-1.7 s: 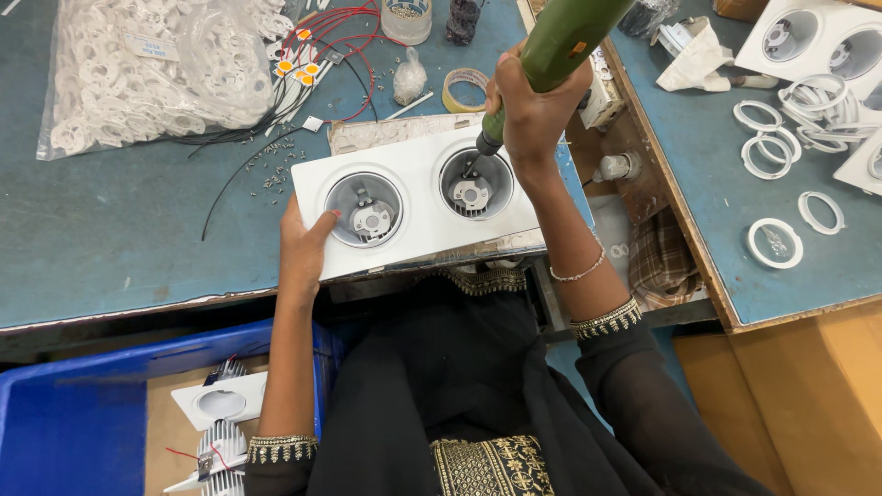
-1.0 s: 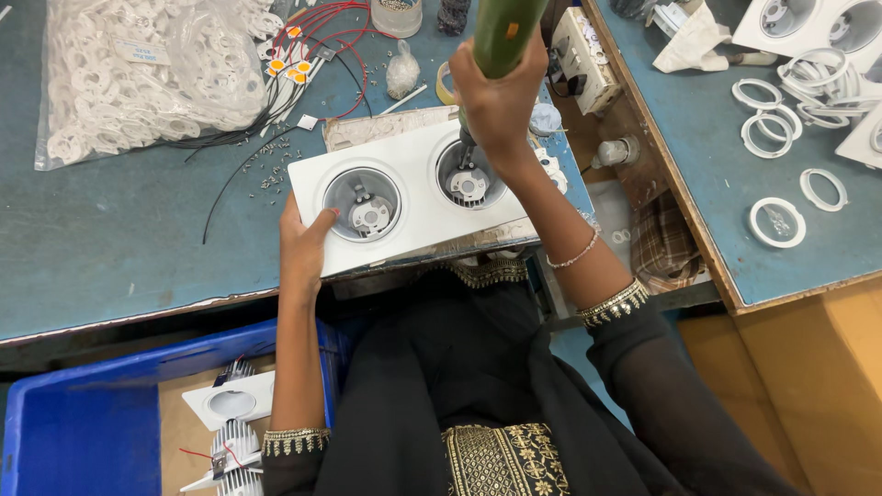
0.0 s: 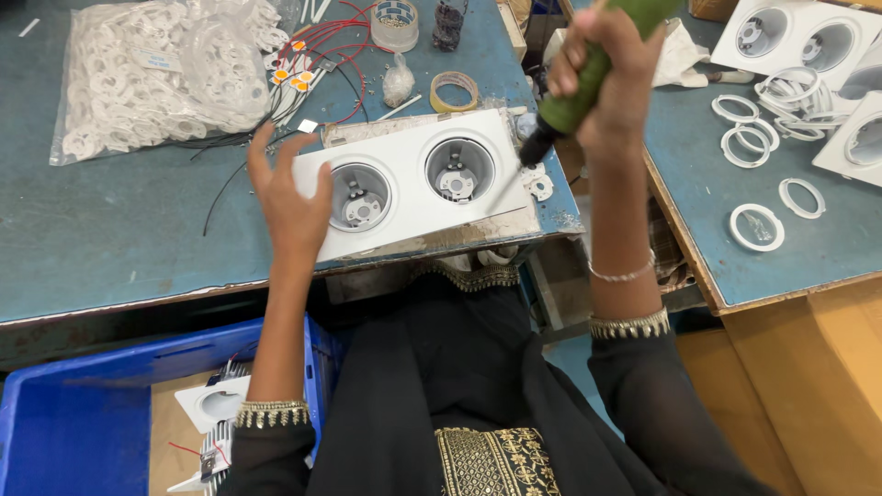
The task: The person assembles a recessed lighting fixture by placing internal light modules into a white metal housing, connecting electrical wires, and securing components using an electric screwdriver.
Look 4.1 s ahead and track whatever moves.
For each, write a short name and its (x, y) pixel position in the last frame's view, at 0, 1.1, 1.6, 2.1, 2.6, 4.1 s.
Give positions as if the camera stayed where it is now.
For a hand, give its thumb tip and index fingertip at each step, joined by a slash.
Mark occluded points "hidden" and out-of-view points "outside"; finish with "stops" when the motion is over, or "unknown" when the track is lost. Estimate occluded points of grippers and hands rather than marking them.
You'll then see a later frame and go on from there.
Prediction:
green electric screwdriver: (595, 62) (678, 131) (683, 137) (657, 151) stops
small black metal strip: (453, 160) (453, 153) (339, 189) (235, 223) stops
left hand: (330, 170)/(309, 134) (459, 161)/(451, 159) (224, 150)/(215, 154) (231, 225)/(229, 220) (246, 222)/(239, 217) (240, 219)/(238, 214)
right hand: (589, 20)/(594, 29) (621, 167)/(627, 161) (654, 158)/(655, 152) (640, 157)/(643, 155) (643, 166)/(643, 163) (630, 177)/(630, 175)

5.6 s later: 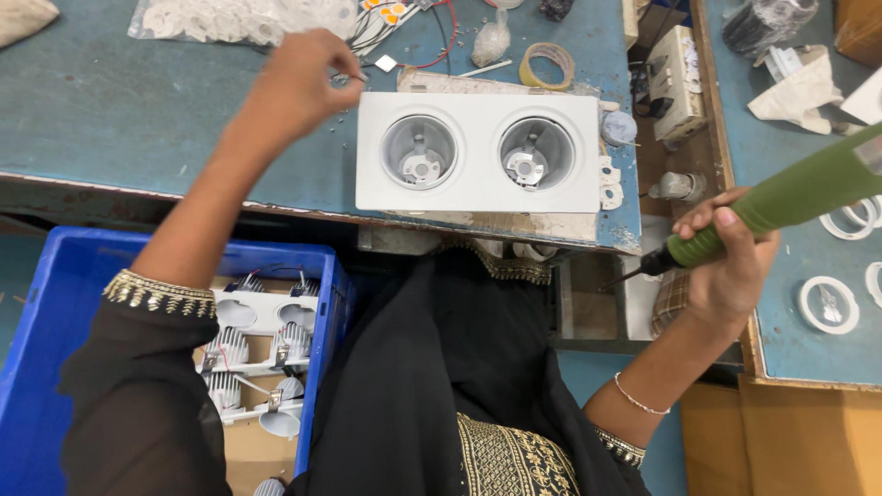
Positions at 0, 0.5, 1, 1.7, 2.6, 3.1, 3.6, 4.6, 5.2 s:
green electric screwdriver: (786, 197) (738, 204) (728, 203) (794, 161) (801, 40) (657, 18) stops
small black metal strip: (353, 77) (265, 137) (268, 152) (268, 145) (261, 147) (249, 149) (241, 147) (230, 139) (230, 139)
round white plastic LED holder: (525, 167) (525, 167) (525, 167) (525, 167) (525, 167) (525, 167) (517, 167) (506, 173) (505, 169)
left hand: (353, 90)/(347, 82) (260, 144)/(250, 134) (277, 158)/(264, 143) (271, 151)/(269, 146) (263, 147)/(265, 144) (267, 155)/(265, 144) (271, 154)/(268, 149) (405, 183)/(399, 157) (406, 184)/(392, 163)
right hand: (722, 216)/(721, 216) (703, 215)/(703, 214) (703, 214)/(703, 214) (714, 199)/(709, 192) (789, 54)/(810, 25) (529, 165)/(535, 157) (516, 181)/(540, 174) (509, 184)/(521, 166) (507, 182)/(524, 168)

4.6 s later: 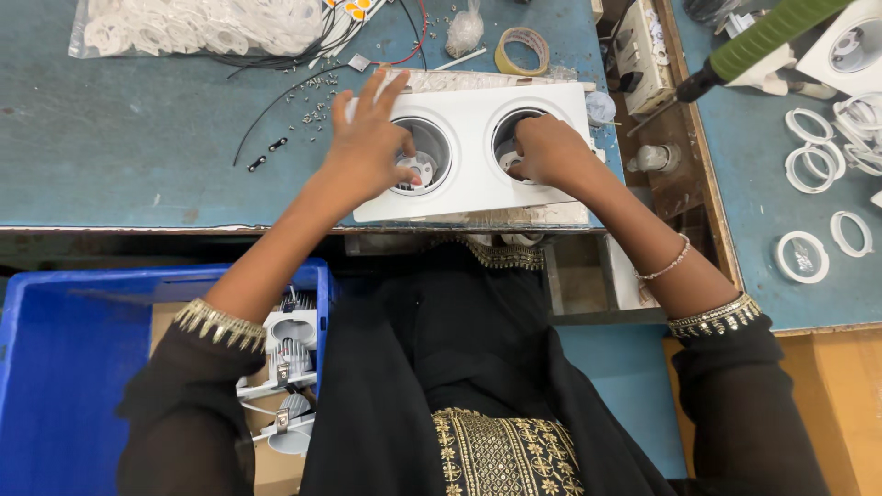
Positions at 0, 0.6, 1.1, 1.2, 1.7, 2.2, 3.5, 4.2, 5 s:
round white plastic LED holder: (513, 164) (511, 160) (519, 150) (520, 142) (383, 40) (347, 59) (354, 52) (362, 179) (604, 161)
round white plastic LED holder: (415, 169) (419, 168) (418, 163) (418, 163) (344, 42) (327, 57) (331, 57) (344, 183) (598, 165)
left hand: (415, 184)/(406, 158) (412, 185)/(397, 164) (417, 183)/(401, 158) (417, 181)/(399, 156) (328, 25)/(342, 31) (335, 47)/(346, 48) (325, 42)/(335, 57) (349, 197)/(362, 177) (725, 354)/(731, 269)
right hand: (516, 174)/(526, 155) (514, 173)/(530, 157) (521, 162)/(538, 150) (529, 155)/(542, 142) (388, 50)/(422, 49) (342, 68)/(358, 43) (376, 72)/(365, 38) (381, 203)/(349, 145) (608, 166)/(617, 145)

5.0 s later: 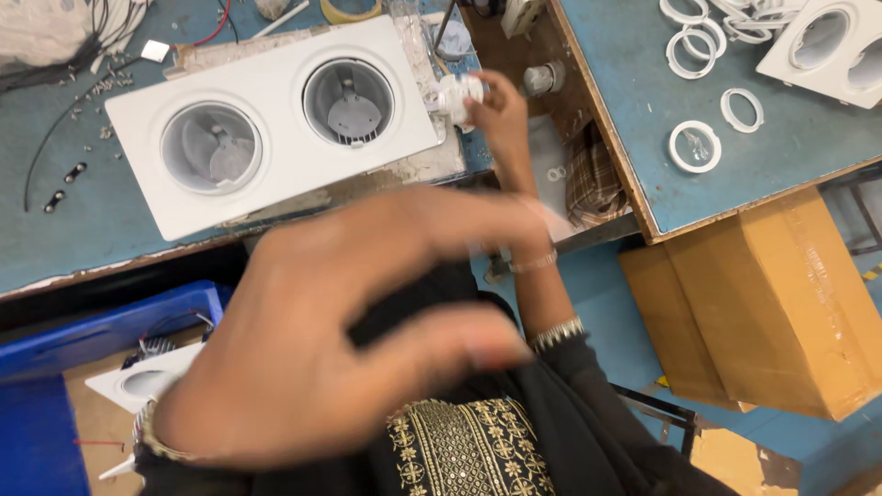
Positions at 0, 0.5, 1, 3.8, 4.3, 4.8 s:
round white plastic LED holder: (462, 96) (442, 96) (434, 98) stops
round white plastic LED holder: (456, 102) (436, 102) (420, 106) stops
left hand: (463, 316)/(464, 212) (324, 344)/(309, 281) (195, 229)/(180, 209) (218, 353)/(224, 335) stops
right hand: (465, 101)/(470, 75) (461, 62)/(455, 65) (488, 97)/(484, 91) unknown

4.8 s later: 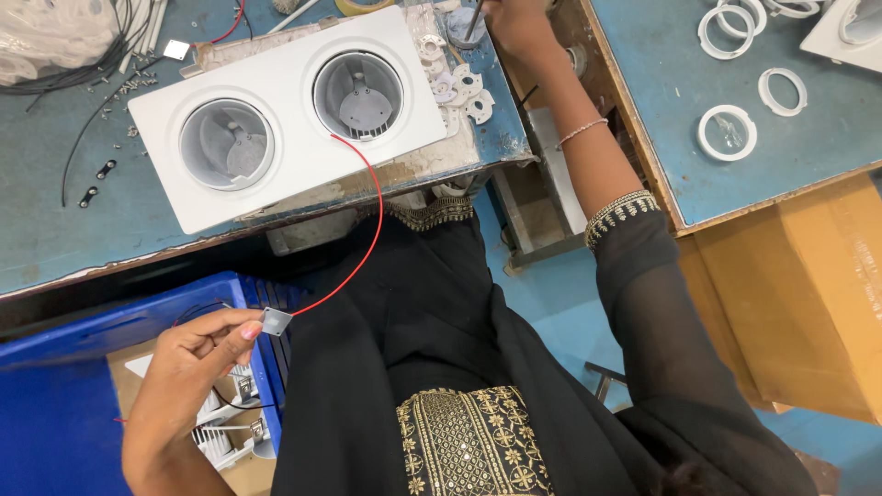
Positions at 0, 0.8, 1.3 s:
LED chip with red and black wires: (276, 321) (242, 334) (210, 324)
left hand: (254, 332)/(265, 322) (217, 342)/(234, 333) (188, 345)/(207, 326)

